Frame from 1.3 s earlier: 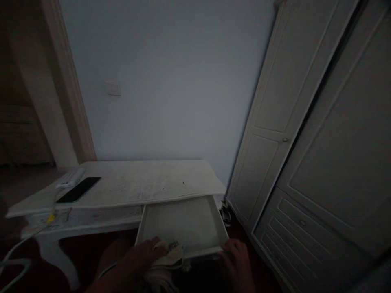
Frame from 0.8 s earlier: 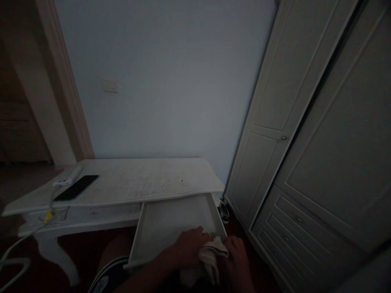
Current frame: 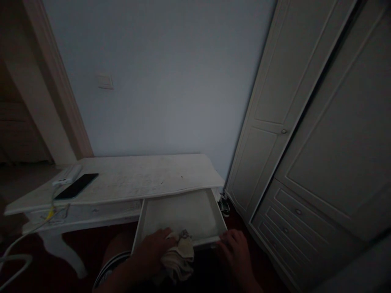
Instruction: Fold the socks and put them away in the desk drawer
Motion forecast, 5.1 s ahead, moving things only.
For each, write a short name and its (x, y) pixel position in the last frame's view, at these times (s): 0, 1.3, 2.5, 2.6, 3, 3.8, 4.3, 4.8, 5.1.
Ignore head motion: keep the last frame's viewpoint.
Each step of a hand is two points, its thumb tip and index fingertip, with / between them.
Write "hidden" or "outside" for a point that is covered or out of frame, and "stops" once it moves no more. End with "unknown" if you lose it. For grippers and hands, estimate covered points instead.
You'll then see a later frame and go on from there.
beige patterned cloth bundle (socks): (177, 257) (197, 249) (165, 243) (170, 218) (174, 230) (179, 227) (176, 205) (172, 200) (175, 200)
left hand: (166, 261)/(179, 246) (196, 251)/(195, 237) (153, 237)/(165, 223) (158, 226)/(169, 211) (166, 248)/(177, 225) (173, 236)/(182, 216) (168, 213)/(173, 197) (171, 209)/(173, 194) (171, 204)/(170, 194)

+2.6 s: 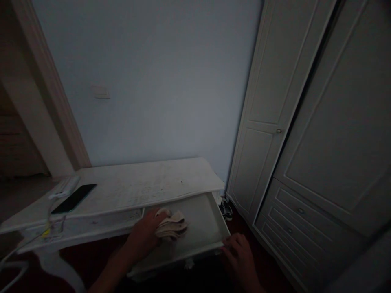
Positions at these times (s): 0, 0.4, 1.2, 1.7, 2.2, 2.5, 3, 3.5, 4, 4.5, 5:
beige patterned cloth bundle (socks): (171, 225) (176, 237) (181, 234) (177, 212) (173, 206) (175, 206) (203, 203) (216, 230) (208, 229) (192, 230) (181, 213)
left hand: (159, 234)/(169, 218) (168, 257)/(179, 232) (175, 244)/(183, 222) (168, 220)/(173, 203) (172, 216)/(173, 200) (171, 211)/(170, 200) (200, 213)/(198, 199) (216, 245)/(217, 235) (209, 247)/(206, 213) (161, 244)/(164, 228) (159, 245)/(164, 244)
right hand: (221, 244)/(222, 246) (221, 245)/(222, 245) (220, 244)/(222, 246) (221, 245)/(222, 245) (221, 245)/(221, 246) (221, 245)/(221, 245) (221, 247)/(220, 247) (222, 246)/(223, 245) (211, 231)/(212, 227) (193, 235)/(193, 212) (182, 207)/(184, 197)

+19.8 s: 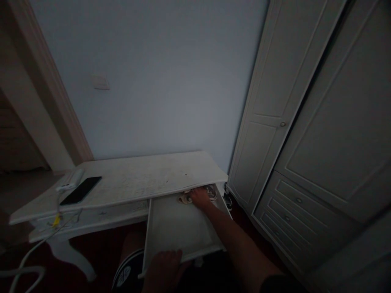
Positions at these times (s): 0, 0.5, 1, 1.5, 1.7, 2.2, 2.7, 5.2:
beige patterned cloth bundle (socks): (195, 196) (204, 195) (189, 200) (163, 207) (163, 206) (158, 211) (159, 234) (160, 217)
right hand: (189, 198)/(188, 194) (202, 192)/(204, 190) (183, 196)/(186, 194) (160, 219)/(158, 201) (160, 216)/(165, 198) (156, 222)/(158, 204) (165, 244)/(159, 236) (162, 220)/(162, 213)

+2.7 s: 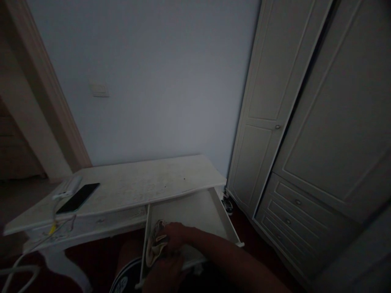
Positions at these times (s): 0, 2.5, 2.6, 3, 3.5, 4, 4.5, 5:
beige patterned cloth bundle (socks): (157, 242) (159, 223) (164, 213) (156, 214) (158, 233) (163, 240) (185, 237) (186, 235)
right hand: (163, 252)/(157, 244) (161, 227)/(160, 220) (167, 211)/(168, 206) (156, 221)/(158, 209) (162, 247)/(156, 234) (177, 248)/(166, 243) (194, 250)/(184, 240) (187, 260)/(173, 235)

